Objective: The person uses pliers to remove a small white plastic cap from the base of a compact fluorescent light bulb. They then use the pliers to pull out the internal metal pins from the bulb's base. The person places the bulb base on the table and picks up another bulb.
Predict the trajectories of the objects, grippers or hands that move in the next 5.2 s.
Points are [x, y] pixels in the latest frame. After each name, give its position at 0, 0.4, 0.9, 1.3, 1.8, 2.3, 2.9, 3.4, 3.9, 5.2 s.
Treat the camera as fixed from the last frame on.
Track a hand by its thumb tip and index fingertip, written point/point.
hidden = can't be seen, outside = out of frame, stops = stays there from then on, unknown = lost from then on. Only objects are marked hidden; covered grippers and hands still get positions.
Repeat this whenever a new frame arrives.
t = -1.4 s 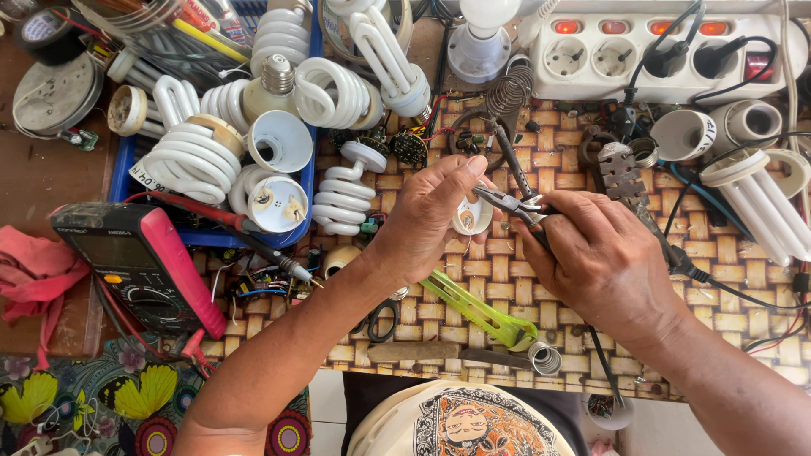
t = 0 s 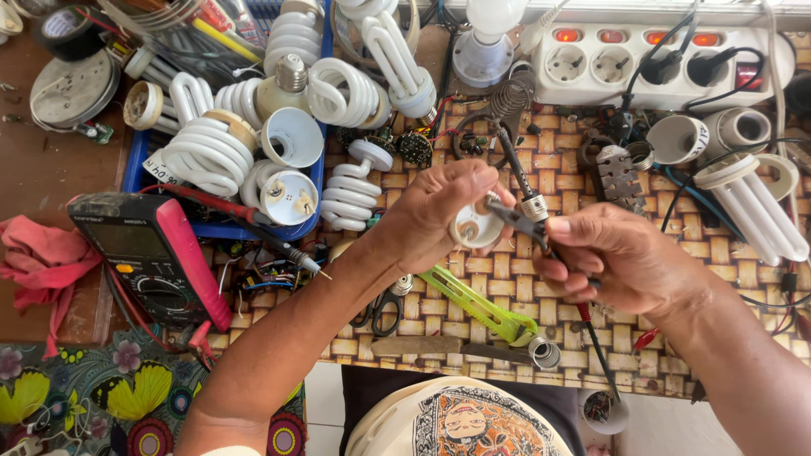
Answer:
black-handled pliers: [537, 233] [535, 217] [533, 219] [529, 213] [529, 213] [541, 205] [590, 174] [611, 169] [619, 156] [534, 208]
round white plastic bulb cap: [476, 225] [476, 209] [471, 206] [473, 204] [473, 203] [481, 197] [475, 190] [477, 192] [476, 192] [481, 201]
left hand: [489, 180]/[504, 208] [480, 160]/[494, 188] [473, 155]/[490, 184] [471, 155]/[492, 184] [471, 154]/[492, 184] [481, 161]/[501, 173] [472, 153]/[492, 168] [478, 160]/[491, 173] [477, 158]/[489, 174] [479, 161]/[499, 176]
right hand: [555, 231]/[599, 267] [531, 232]/[542, 245] [528, 231]/[541, 242] [527, 224]/[552, 240] [528, 226]/[564, 251] [537, 217]/[560, 235] [578, 191]/[599, 209] [600, 182]/[640, 198] [626, 168]/[644, 177] [530, 223]/[547, 227]

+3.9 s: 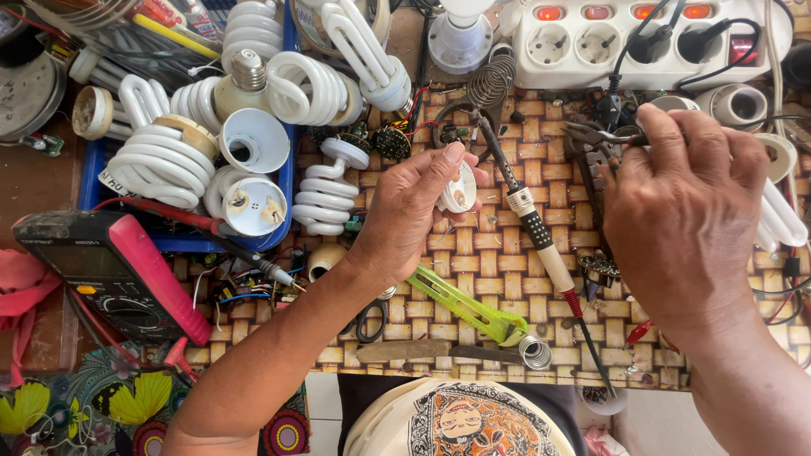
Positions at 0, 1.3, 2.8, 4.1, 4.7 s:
black-handled pliers: [608, 142] [520, 202] [523, 202] [533, 208] [533, 201]
round white plastic bulb cap: [459, 187] [464, 197] [466, 196] [476, 186] [472, 184]
left hand: [457, 152]/[472, 167] [459, 155]/[482, 170] [464, 160]/[483, 167] [474, 167]/[488, 153] [463, 162]/[486, 153]
right hand: [617, 155]/[636, 163] [516, 218]/[535, 222] [519, 218]/[534, 221] [524, 215]/[539, 226] [543, 205]/[550, 252]

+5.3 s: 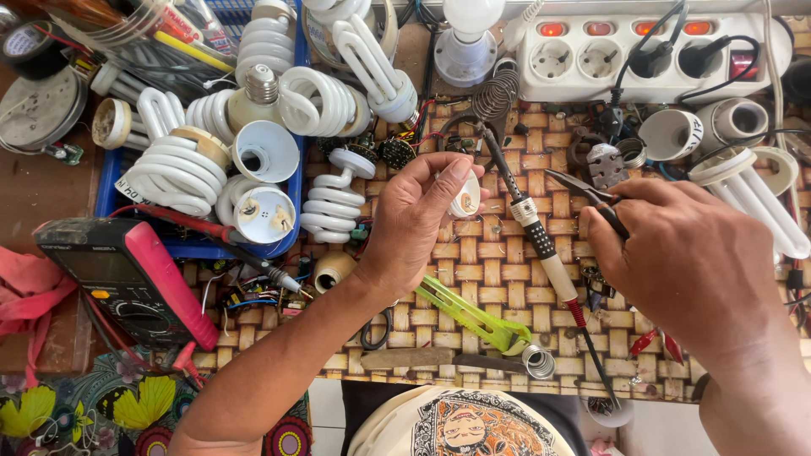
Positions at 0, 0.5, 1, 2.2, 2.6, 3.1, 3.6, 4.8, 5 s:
black-handled pliers: [598, 201] [545, 211] [545, 192] [559, 195] [543, 194] [545, 192] [542, 200] [544, 213] [552, 219]
round white plastic bulb cap: [464, 195] [474, 201] [483, 210] [476, 176] [480, 184] [478, 182] [485, 192] [490, 196] [492, 199]
left hand: [463, 168]/[471, 162] [467, 172]/[481, 170] [477, 181]/[486, 177] [501, 208]/[483, 150] [503, 209]/[478, 154] [500, 206]/[481, 154] [505, 212]/[490, 164] [510, 229]/[495, 165] [512, 232]/[499, 167]
right hand: [584, 211]/[625, 236] [519, 261]/[535, 223] [521, 220]/[529, 209] [550, 201]/[567, 210] [536, 203]/[552, 209] [538, 198]/[554, 203] [529, 203]/[556, 217] [563, 206]/[595, 254] [572, 211]/[610, 259]

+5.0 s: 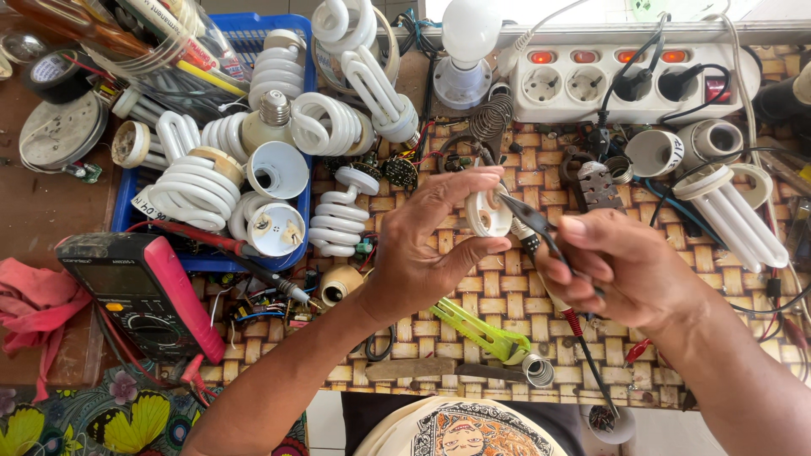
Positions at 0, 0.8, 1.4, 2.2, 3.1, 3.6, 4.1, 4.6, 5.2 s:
black-handled pliers: [545, 232] [595, 202] [533, 225] [531, 223] [531, 229] [526, 231] [529, 218] [520, 230] [534, 224]
round white plastic bulb cap: [489, 213] [478, 196] [476, 202] [479, 209] [481, 210] [478, 210] [480, 203] [474, 214] [478, 198]
left hand: [508, 244]/[495, 184] [499, 221]/[478, 169] [501, 224]/[474, 185] [505, 226]/[475, 190] [503, 233]/[476, 200] [505, 234]/[474, 200] [504, 224]/[478, 167] [500, 233]/[477, 187] [496, 225]/[484, 166]
right hand: [564, 224]/[600, 269] [588, 218]/[617, 220] [529, 243]/[535, 240] [524, 233]/[538, 240] [547, 220]/[578, 264] [545, 222]/[582, 262] [534, 225]/[532, 260] [541, 225]/[579, 269] [531, 238]/[540, 253]

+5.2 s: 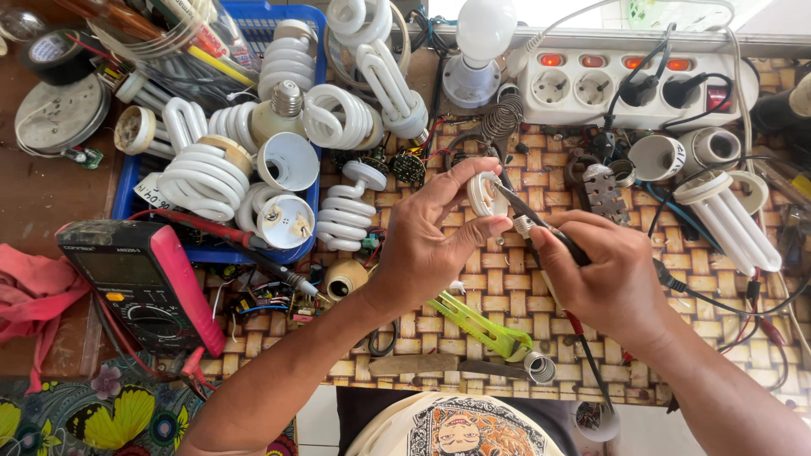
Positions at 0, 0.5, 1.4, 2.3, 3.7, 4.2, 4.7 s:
black-handled pliers: [540, 223] [542, 223] [535, 224] [509, 261] [589, 224] [569, 206] [569, 206]
round white plastic bulb cap: [488, 195] [496, 206] [484, 191] [463, 220] [459, 203] [474, 216] [464, 222]
left hand: [506, 223]/[495, 164] [511, 232]/[506, 174] [495, 219]/[498, 164] [450, 192]/[484, 217] [469, 186]/[481, 195] [501, 213]/[486, 217] [466, 185]/[491, 225]
right hand: [537, 237]/[544, 252] [555, 224]/[584, 269] [553, 220]/[585, 263] [518, 261]/[524, 299] [579, 234]/[613, 245] [507, 266]/[513, 248] [451, 288]/[460, 283]

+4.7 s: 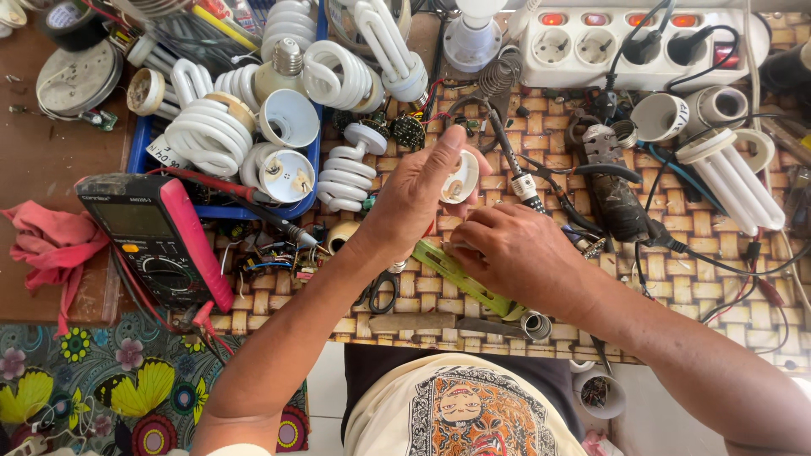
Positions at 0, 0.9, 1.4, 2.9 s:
round white plastic bulb cap: [459, 176] [513, 202] [770, 182] [795, 195]
left hand: [459, 137]/[486, 181] [506, 154]/[528, 173] [667, 140]/[674, 170] [482, 178]/[478, 181]
right hand: [449, 248]/[459, 245] [499, 229]/[514, 178] [718, 203]/[768, 166] [569, 273]/[585, 250]

